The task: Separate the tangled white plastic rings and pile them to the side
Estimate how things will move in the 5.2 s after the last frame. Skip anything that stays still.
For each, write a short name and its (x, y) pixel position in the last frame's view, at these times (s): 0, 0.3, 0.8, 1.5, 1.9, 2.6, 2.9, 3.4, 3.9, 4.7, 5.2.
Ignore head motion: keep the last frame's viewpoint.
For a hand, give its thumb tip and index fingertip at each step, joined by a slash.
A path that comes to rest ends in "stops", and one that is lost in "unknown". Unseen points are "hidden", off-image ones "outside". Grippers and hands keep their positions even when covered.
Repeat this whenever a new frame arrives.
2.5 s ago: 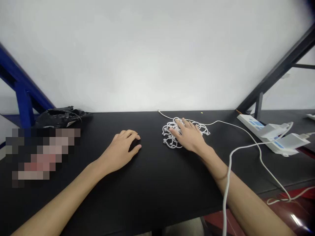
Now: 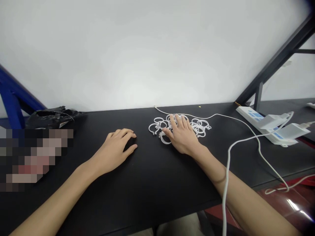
white plastic ring: hidden hidden hidden (163, 146) (162, 146) (162, 146) (162, 146) (162, 146) (158, 147) (157, 148) (151, 144)
left hand: (136, 144)/(136, 139) (136, 144)/(136, 139) (136, 144)/(137, 139) (137, 144)/(137, 139) (137, 144)/(137, 139) (133, 140)/(131, 132) (133, 141)/(131, 133) (132, 141)/(131, 133) (132, 141)/(131, 133) (132, 141)/(130, 133) (139, 139)/(137, 136)
right hand: (162, 129)/(171, 116) (161, 129)/(172, 113) (164, 135)/(179, 117) (161, 132)/(174, 115) (160, 127)/(165, 115) (137, 170)/(138, 157) (179, 114)/(186, 110) (167, 123)/(173, 113) (155, 135)/(156, 130) (162, 128)/(164, 122) (154, 137)/(154, 139)

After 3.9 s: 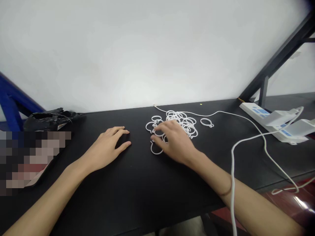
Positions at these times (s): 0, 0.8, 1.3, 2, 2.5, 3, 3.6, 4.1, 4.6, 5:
white plastic ring: (157, 147) (155, 148) (148, 144) (138, 147) (138, 144) (113, 130) (85, 128) stops
white plastic ring: hidden (149, 126) (149, 126) (149, 126) (149, 126) (149, 126) (142, 127) (138, 134) (137, 139) (137, 144)
left hand: (130, 142)/(129, 133) (130, 141)/(129, 133) (136, 139)/(135, 137) (140, 143)/(145, 135) (143, 149)/(146, 137) (121, 131)/(116, 125) (137, 138)/(136, 121) (141, 141)/(139, 125) (142, 145)/(143, 127) (143, 148)/(143, 138)
right hand: (153, 136)/(154, 130) (160, 128)/(163, 121) (151, 137)/(152, 139) (148, 146)/(143, 144) (147, 143)/(145, 144) (154, 133)/(155, 124) (147, 135)/(145, 134) (147, 136)/(145, 136) (148, 138)/(142, 137) (149, 137)/(143, 139)

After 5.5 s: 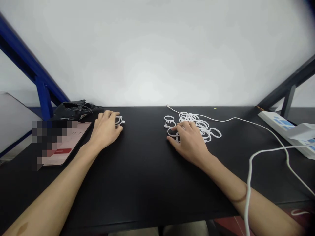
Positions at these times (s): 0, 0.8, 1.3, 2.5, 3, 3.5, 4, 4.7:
white plastic ring: (172, 131) (156, 137) (157, 139) (131, 121) (124, 123) (117, 125) stops
white plastic ring: hidden (169, 118) (169, 118) (169, 118) (166, 125) (158, 134) (155, 140) (123, 120)
left hand: (120, 124)/(121, 114) (158, 143)/(158, 132) (154, 143)/(161, 133) (133, 126)/(135, 116) (142, 131)/(145, 119) (156, 142)/(153, 143) (160, 148)/(159, 134) (126, 122)/(124, 114)
right hand: (169, 137)/(172, 131) (161, 143)/(159, 141) (167, 136)/(163, 134) (169, 132)/(171, 123) (168, 135)/(166, 137) (166, 140)/(160, 135) (163, 140)/(160, 140) (165, 138)/(166, 132)

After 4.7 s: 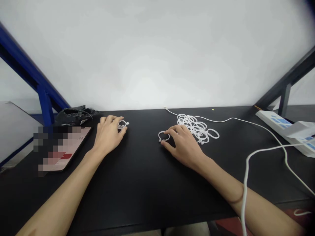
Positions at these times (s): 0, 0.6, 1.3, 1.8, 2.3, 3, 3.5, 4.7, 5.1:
white plastic ring: (164, 136) (159, 136) (155, 143) (152, 141) (152, 141) (126, 124) hidden hidden hidden
white plastic ring: hidden hidden hidden hidden hidden hidden (164, 131) (127, 127) (123, 128)
left hand: (125, 126)/(123, 118) (150, 141)/(153, 128) (156, 147)/(153, 146) (156, 147)/(156, 136) (158, 149)/(156, 137) (131, 129)/(132, 118) (154, 144)/(156, 125) (131, 131)/(130, 122) (122, 130)/(120, 118)
right hand: (163, 141)/(165, 134) (164, 139)/(161, 141) (159, 143)/(157, 139) (161, 141)/(157, 139) (162, 140)/(159, 140) (173, 138)/(178, 134) (169, 139)/(164, 138) (170, 135)/(172, 130) (179, 142)/(173, 139)

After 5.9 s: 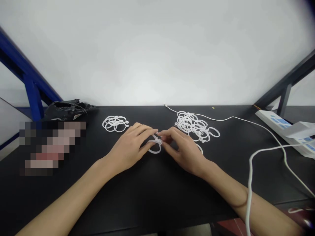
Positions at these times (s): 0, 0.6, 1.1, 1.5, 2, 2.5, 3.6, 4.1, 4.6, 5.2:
white plastic ring: (156, 138) (156, 140) (153, 140) (154, 144) (126, 124) (127, 124) (128, 127) (128, 127) hidden hidden
white plastic ring: (155, 147) (157, 183) (157, 183) (157, 183) (157, 183) (157, 159) (154, 139) (153, 142) (151, 135) (128, 121)
left hand: (154, 142)/(159, 132) (154, 142)/(156, 134) (158, 145)/(158, 135) (161, 148)/(162, 138) (130, 125)/(129, 114) (131, 126)/(127, 113) (158, 143)/(156, 135) (159, 147)/(159, 132) (155, 138)/(153, 129) (133, 122)/(128, 116)
right hand: (163, 142)/(157, 138) (161, 143)/(159, 140) (158, 140)/(158, 139) (158, 139)/(162, 145) (154, 160)/(157, 150) (160, 152)/(161, 154) (161, 138)/(158, 138) (162, 138)/(159, 139) (161, 137)/(158, 132) (174, 132)/(176, 130)

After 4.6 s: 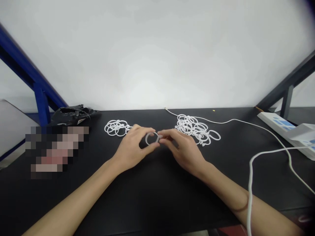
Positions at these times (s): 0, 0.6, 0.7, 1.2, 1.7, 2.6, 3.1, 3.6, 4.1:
white plastic ring: (152, 138) (129, 125) stops
white plastic ring: (196, 153) (196, 153) (196, 153) (183, 146) (166, 148) (153, 142) (117, 122) hidden hidden
white plastic ring: hidden hidden hidden hidden hidden hidden hidden (186, 131) (157, 137)
left hand: (156, 142)/(154, 132) (135, 125)/(130, 119) (135, 125)/(130, 119) (158, 146)/(160, 141) (160, 150)/(161, 138) (160, 151)/(162, 135) (125, 121)/(122, 115) (124, 121)/(123, 114) (159, 145)/(159, 127)
right hand: (162, 140)/(159, 136) (175, 136)/(177, 133) (179, 138)/(181, 136) (178, 144)/(175, 145) (171, 152)/(165, 150) (165, 142)/(162, 145) (180, 130)/(183, 126) (180, 129)/(179, 130) (158, 143)/(159, 144)

